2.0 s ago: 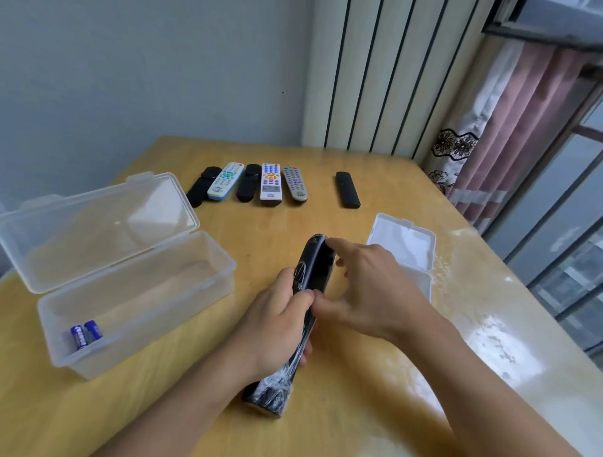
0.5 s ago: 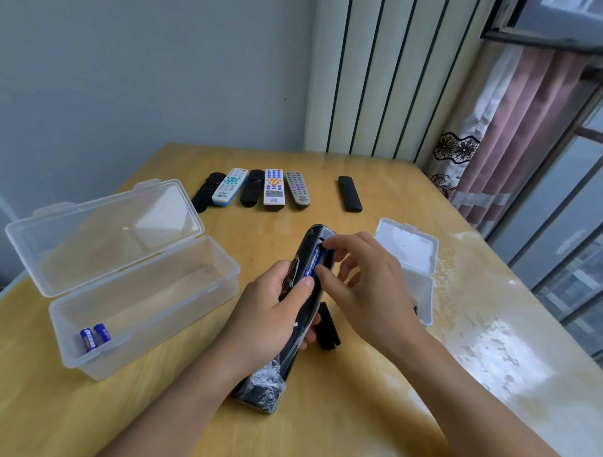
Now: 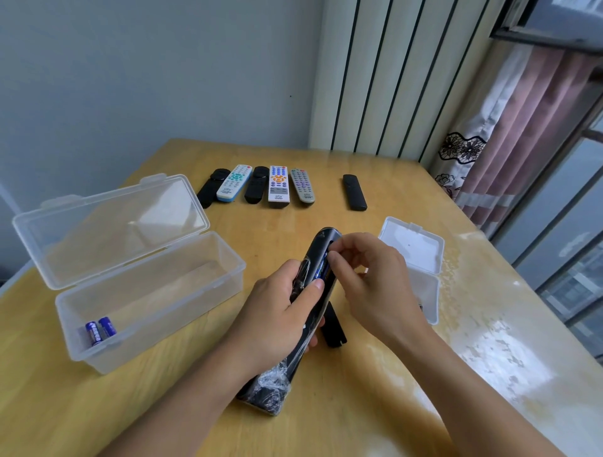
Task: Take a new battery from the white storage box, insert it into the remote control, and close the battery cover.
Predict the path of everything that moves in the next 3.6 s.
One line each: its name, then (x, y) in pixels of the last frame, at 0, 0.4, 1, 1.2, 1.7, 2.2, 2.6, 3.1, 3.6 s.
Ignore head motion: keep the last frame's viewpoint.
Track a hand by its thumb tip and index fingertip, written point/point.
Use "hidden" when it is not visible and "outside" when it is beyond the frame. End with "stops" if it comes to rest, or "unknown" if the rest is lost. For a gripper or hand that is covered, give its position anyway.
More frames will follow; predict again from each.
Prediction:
black remote in plastic wrap: (296, 322) (296, 315) (293, 322) (295, 322) (295, 321) (295, 320) (285, 313) (289, 312) (280, 305)
blue and yellow battery: (321, 264) (316, 259) (325, 267) hidden hidden hidden hidden (183, 272) (116, 327)
left hand: (319, 277)/(322, 283) (317, 273)/(322, 277) (316, 299)/(325, 288) (317, 300)/(323, 290) (316, 291)/(322, 283) (310, 297)/(312, 286) (299, 297)/(303, 285) (294, 285)/(295, 290) (287, 264)/(292, 270)
right hand: (330, 254)/(326, 256) (322, 261)/(325, 258) (317, 279)/(329, 263) (319, 278)/(333, 269) (328, 270)/(326, 266) (303, 285)/(306, 269) (298, 272)/(296, 265) (199, 251)/(182, 262) (255, 222)/(242, 218)

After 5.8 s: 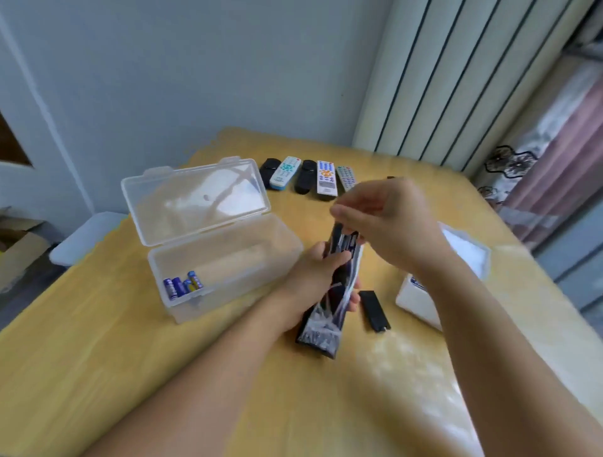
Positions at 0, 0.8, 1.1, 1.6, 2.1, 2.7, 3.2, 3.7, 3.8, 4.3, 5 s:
black remote in plastic wrap: (335, 287) (359, 289) (359, 290) (363, 290) (368, 293) (372, 293) (380, 298) (369, 304) (364, 305) (365, 309) (365, 313)
dark purple battery: hidden hidden hidden (427, 244) (401, 239) (394, 243) (401, 247) (386, 250) (382, 251) (384, 255) (382, 265)
left hand: (346, 254)/(349, 261) (379, 264)/(381, 260) (380, 265)/(382, 260) (384, 265)/(388, 261) (389, 261)/(400, 258) (381, 259)/(396, 261) (393, 267)/(406, 263) (389, 259)/(394, 270) (386, 259)/(388, 273) (384, 262)/(390, 276) (382, 273)/(387, 282)
right hand: (334, 210)/(335, 213) (449, 292)/(439, 285) (447, 274)/(450, 279) (436, 235)/(429, 233) (403, 234)/(409, 227) (386, 251)/(390, 240) (396, 257)/(409, 221) (441, 272)/(445, 275) (429, 291)/(427, 289) (446, 259)/(438, 259) (392, 252)/(393, 248)

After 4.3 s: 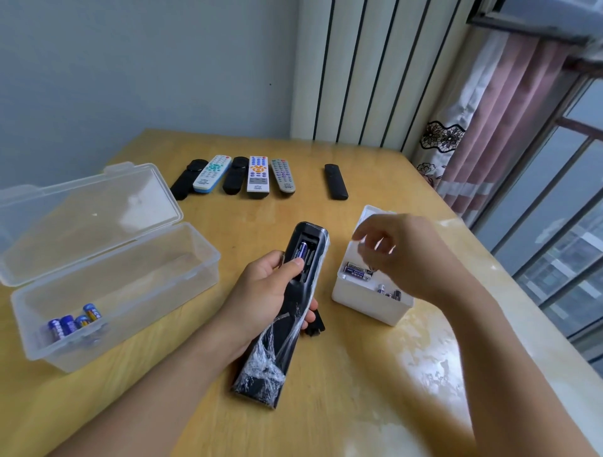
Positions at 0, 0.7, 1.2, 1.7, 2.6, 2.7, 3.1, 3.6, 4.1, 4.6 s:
black remote in plastic wrap: (285, 314) (280, 319) (270, 318) (252, 301) (274, 308) (273, 309) (273, 308) (282, 309) (287, 319) (179, 329)
black battery cover: (316, 324) (316, 324) (316, 324) (306, 309) (304, 257) (302, 254) (303, 244) (314, 243) (318, 247) (253, 234)
dark purple battery: (301, 252) (300, 263) (291, 254) (265, 240) hidden hidden hidden hidden hidden hidden
dark purple battery: hidden (309, 254) (297, 252) (274, 241) hidden hidden hidden hidden hidden hidden
left hand: (301, 259)/(309, 273) (300, 271)/(307, 280) (298, 264)/(299, 269) (273, 251)/(272, 258) (287, 250)/(303, 253) (297, 253)/(307, 252) (315, 267)/(310, 247) (310, 262)/(318, 249) (318, 268)/(323, 257) (266, 247)/(278, 263)
right hand: (364, 246)/(356, 247) (308, 248)/(308, 243) (296, 254)/(299, 269) (297, 311)/(310, 299) (306, 257)/(312, 243) (308, 254)/(318, 243) (310, 249)/(322, 242) (309, 232)/(327, 273) (313, 231)/(314, 239) (264, 202)/(255, 207)

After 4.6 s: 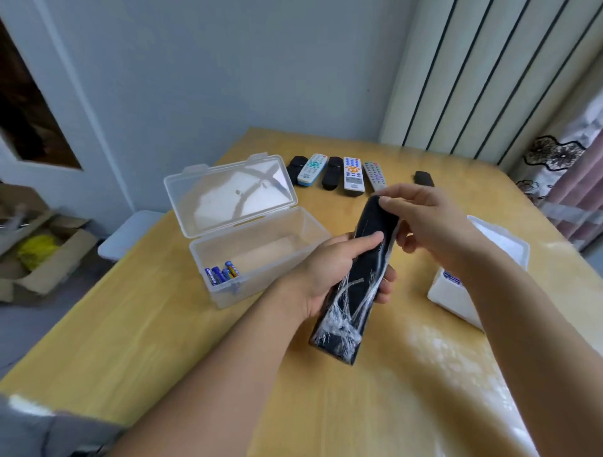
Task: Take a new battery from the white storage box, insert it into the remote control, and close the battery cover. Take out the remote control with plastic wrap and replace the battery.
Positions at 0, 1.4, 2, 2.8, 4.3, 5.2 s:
black remote in plastic wrap: (359, 280) (409, 174) (412, 183) stops
gray remote with black back: (375, 175) (375, 175) (375, 176) (408, 249) (365, 257) (388, 268)
black battery cover with white label: hidden hidden hidden (423, 230) (394, 297) (403, 306)
purple battery with white lettering: hidden hidden hidden hidden (360, 233) (389, 249)
left hand: (384, 237)/(389, 254) (386, 243)/(390, 248) (388, 244)/(392, 250) (403, 237)/(429, 253) (369, 246)/(372, 248) (390, 259)/(396, 264)
right hand: (380, 198)/(371, 202) (411, 200)/(410, 178) (376, 185)/(386, 178) (424, 209)/(433, 225) (383, 290)/(380, 284) (411, 234)/(409, 243)

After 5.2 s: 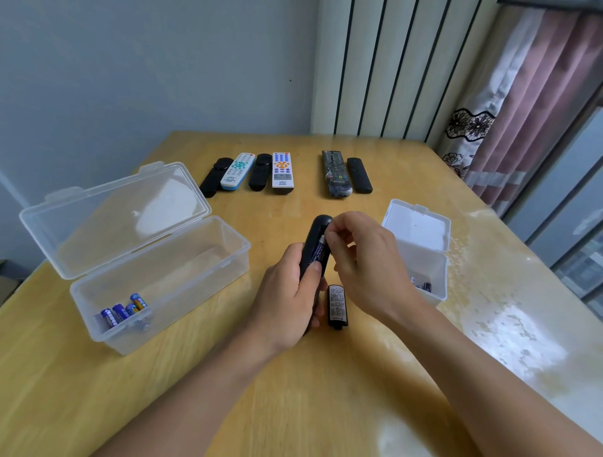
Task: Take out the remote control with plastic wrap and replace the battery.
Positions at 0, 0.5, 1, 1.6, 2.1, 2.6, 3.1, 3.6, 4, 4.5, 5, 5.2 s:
gray remote with black back: (313, 271) (301, 279) (282, 280) (304, 269) (302, 269) (301, 266) (306, 271) (308, 269) (304, 275) (323, 287) (331, 293) (332, 293)
purple battery with white lettering: (319, 247) (277, 235) (166, 278) stops
purple battery with white lettering: (305, 244) (309, 248) (310, 247) (312, 245) (312, 245) (309, 244) (314, 250) (335, 299) (353, 341) (353, 341) (353, 341) (438, 406)
left hand: (315, 260)/(323, 264) (301, 257)/(314, 264) (281, 255)/(287, 260) (298, 253)/(319, 254) (303, 250)/(317, 255) (294, 246)/(312, 258) (301, 250)/(314, 264) (302, 244)/(315, 268) (313, 262)/(317, 269) (335, 280)/(331, 276) (345, 289)/(339, 284) (348, 288)/(340, 284)
right hand: (331, 230)/(330, 241) (273, 224)/(283, 217) (206, 217)/(212, 215) (317, 249)/(313, 231) (317, 239)/(314, 244) (306, 249)/(311, 229) (309, 264)/(316, 239) (314, 262)/(320, 255) (328, 251)/(309, 253) (347, 319)/(367, 357) (482, 444)/(455, 393) (449, 425)/(424, 373)

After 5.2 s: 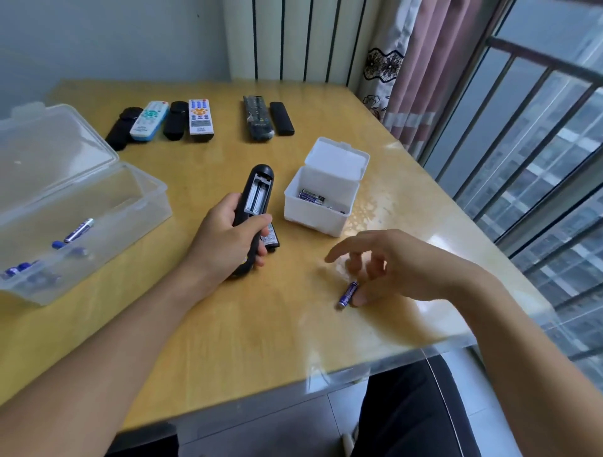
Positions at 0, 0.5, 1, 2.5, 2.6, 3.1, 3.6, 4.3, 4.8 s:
gray remote with black back: (252, 219) (208, 206) (208, 200) (240, 202) (245, 204) (248, 205) (250, 208) (248, 197) (245, 202)
purple battery with white lettering: (348, 295) (190, 182) (98, 244) stops
dark purple battery: hidden hidden hidden (260, 164) (249, 178) (256, 176) (249, 178) (245, 170) (242, 173)
left hand: (267, 214)/(261, 213) (210, 193)/(220, 194) (200, 216)/(190, 207) (235, 188)/(254, 193) (236, 185)/(260, 200) (238, 187)/(263, 196) (248, 187)/(261, 200) (243, 180)/(258, 187) (243, 181)/(257, 187)
right hand: (353, 303)/(333, 270) (182, 159)/(188, 168) (72, 173)/(79, 168) (263, 166)/(249, 165) (255, 176)/(245, 173) (265, 168)/(253, 159) (250, 173)/(247, 172) (283, 122)/(277, 130) (319, 201)/(309, 201)

